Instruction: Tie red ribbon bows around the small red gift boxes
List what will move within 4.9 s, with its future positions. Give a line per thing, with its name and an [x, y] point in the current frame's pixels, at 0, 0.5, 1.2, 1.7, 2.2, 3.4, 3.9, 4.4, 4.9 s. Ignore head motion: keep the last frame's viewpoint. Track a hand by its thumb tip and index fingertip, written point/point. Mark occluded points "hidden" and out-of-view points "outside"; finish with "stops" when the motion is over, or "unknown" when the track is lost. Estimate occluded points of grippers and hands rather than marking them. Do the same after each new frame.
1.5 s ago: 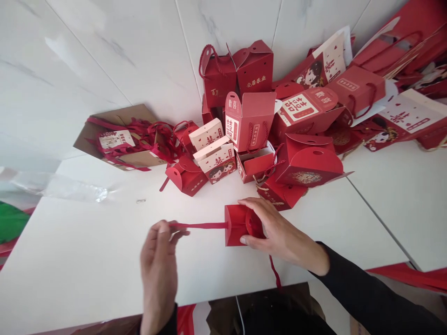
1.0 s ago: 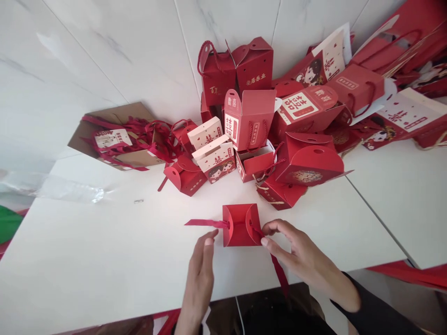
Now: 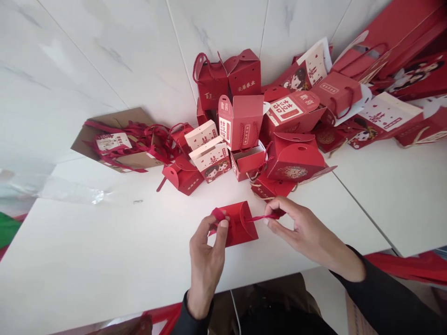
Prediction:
small red gift box: [237, 223] [235, 224] [236, 226] [240, 227] [246, 230] [244, 226] [244, 231] stops
red satin ribbon: [241, 220] [239, 221] [253, 214] [244, 230] [241, 218] [241, 222] stops
left hand: [226, 219]/[228, 219] [220, 223]/[220, 224] [250, 224]/[252, 219] [241, 221]/[242, 221] [232, 222]/[239, 217] [231, 231]/[234, 233] [231, 230]/[236, 229] [236, 231]/[240, 233] [240, 240]/[238, 214]
right hand: [265, 216]/[268, 219] [254, 217]/[264, 238] [244, 221]/[237, 220] [254, 242]/[261, 250] [240, 219]/[240, 227] [252, 208]/[250, 207] [248, 221]/[252, 224] [253, 226]/[253, 228] [252, 231]/[247, 233]

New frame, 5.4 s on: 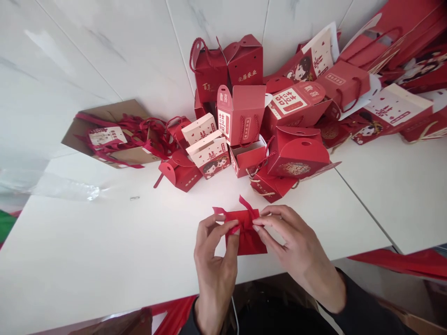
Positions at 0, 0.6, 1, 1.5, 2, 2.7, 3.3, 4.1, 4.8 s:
small red gift box: [246, 233] [248, 240] [252, 247] [251, 246] [246, 244] [245, 241] [244, 239] [241, 243] [242, 245]
red satin ribbon: [242, 223] [238, 220] [241, 225] [240, 227] [242, 227] [242, 230] [242, 234] [238, 241] [241, 241]
left hand: [234, 230]/[238, 222] [245, 223]/[252, 221] [252, 228]/[259, 241] [249, 231]/[251, 251] [240, 223]/[250, 231] [236, 237]/[245, 228] [234, 247]/[238, 245] [226, 254]/[231, 253] [226, 256]/[224, 268]
right hand: [260, 224]/[254, 224] [250, 237]/[240, 239] [251, 238]/[243, 244] [251, 229]/[236, 228] [255, 234]/[253, 237] [251, 238]/[240, 226] [258, 219]/[254, 225] [257, 228]/[258, 228] [262, 224]/[263, 226]

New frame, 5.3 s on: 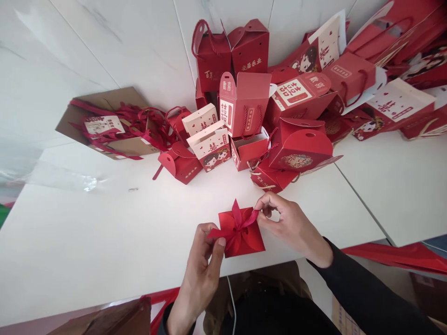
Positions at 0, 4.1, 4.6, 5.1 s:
small red gift box: [181, 163] [176, 164] [205, 204] [205, 204]
left hand: [222, 235]/[221, 235] [185, 179]/[160, 149] [145, 155]/[137, 143] [136, 156]/[144, 162]

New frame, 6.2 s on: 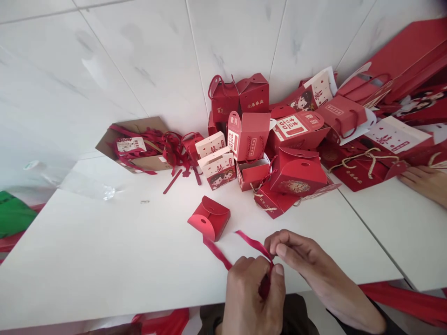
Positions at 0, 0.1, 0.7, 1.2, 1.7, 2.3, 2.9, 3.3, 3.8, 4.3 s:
small red gift box: [210, 219] [210, 219] [210, 219] [237, 231] [238, 230] [238, 227] [235, 231] [234, 231] [235, 230] [241, 232]
red satin ribbon: [260, 261] [264, 266] [296, 240] [291, 238] [275, 247] [265, 234] [245, 224] [234, 225] [231, 229] [229, 233]
left hand: [273, 264]/[264, 293] [273, 266]/[263, 294] [229, 237]/[200, 215] [235, 246]/[240, 224] [232, 240]/[243, 223] [238, 228]/[240, 228] [231, 235]/[220, 219] [221, 234]/[216, 224] [211, 224]/[215, 229] [156, 243]/[165, 250]
right hand: [273, 240]/[267, 253] [274, 237]/[264, 245] [328, 218]/[307, 205] [288, 229]/[289, 232] [256, 229]/[263, 243] [245, 222]/[253, 234] [234, 222]/[236, 230] [228, 227]/[230, 234] [228, 233]/[224, 221] [268, 229]/[265, 216]

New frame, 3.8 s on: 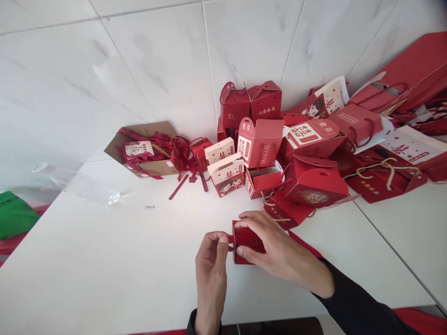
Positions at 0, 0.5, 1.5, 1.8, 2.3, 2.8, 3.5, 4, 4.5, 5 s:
small red gift box: [248, 242] [254, 245] [272, 253] [272, 257] [272, 254] stops
red satin ribbon: [244, 241] [242, 244] [265, 238] [263, 239] [261, 244] [263, 249] [267, 248] [267, 249] [270, 247] [266, 247]
left hand: [224, 235]/[227, 241] [164, 253]/[172, 261] [276, 253]/[276, 257] [255, 233]/[264, 256] [257, 246]/[267, 236] [255, 245]/[260, 242] [250, 247]/[249, 251] [219, 237]/[237, 244] [261, 253]/[264, 246] [239, 242]/[250, 244]
right hand: [241, 245]/[237, 232] [285, 243]/[280, 228] [269, 248]/[270, 258] [275, 240]/[268, 236] [275, 229]/[262, 228] [272, 237]/[276, 244] [299, 248]/[316, 259] [303, 240]/[305, 246] [295, 236]/[285, 236] [292, 242]/[289, 250]

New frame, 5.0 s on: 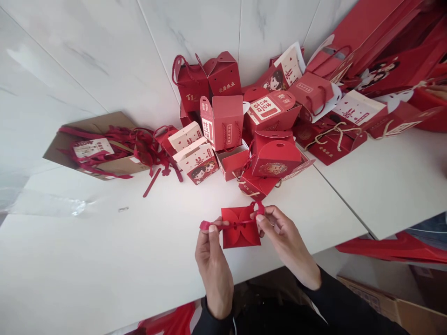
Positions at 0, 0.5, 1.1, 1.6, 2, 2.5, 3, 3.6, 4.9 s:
small red gift box: [241, 227] [243, 229] [241, 228] [240, 232] [246, 236] [250, 233] [244, 234] stops
red satin ribbon: [236, 223] [239, 216] [240, 212] [233, 222] [239, 220] [242, 218] [243, 219] [238, 222] [243, 230]
left hand: [211, 225]/[223, 224] [229, 217]/[233, 220] [237, 228]/[238, 224] [208, 223]/[218, 229] [238, 228]/[237, 224] [239, 226]/[241, 225] [239, 229]/[239, 229] [241, 226]/[243, 224] [244, 234]/[245, 232]
right hand: [257, 214]/[257, 221] [252, 211]/[252, 211] [249, 215]/[243, 217] [247, 222]/[243, 220] [250, 223]/[240, 222] [257, 216]/[250, 210] [259, 230]/[249, 231] [256, 233]/[246, 237] [253, 234]/[239, 217]

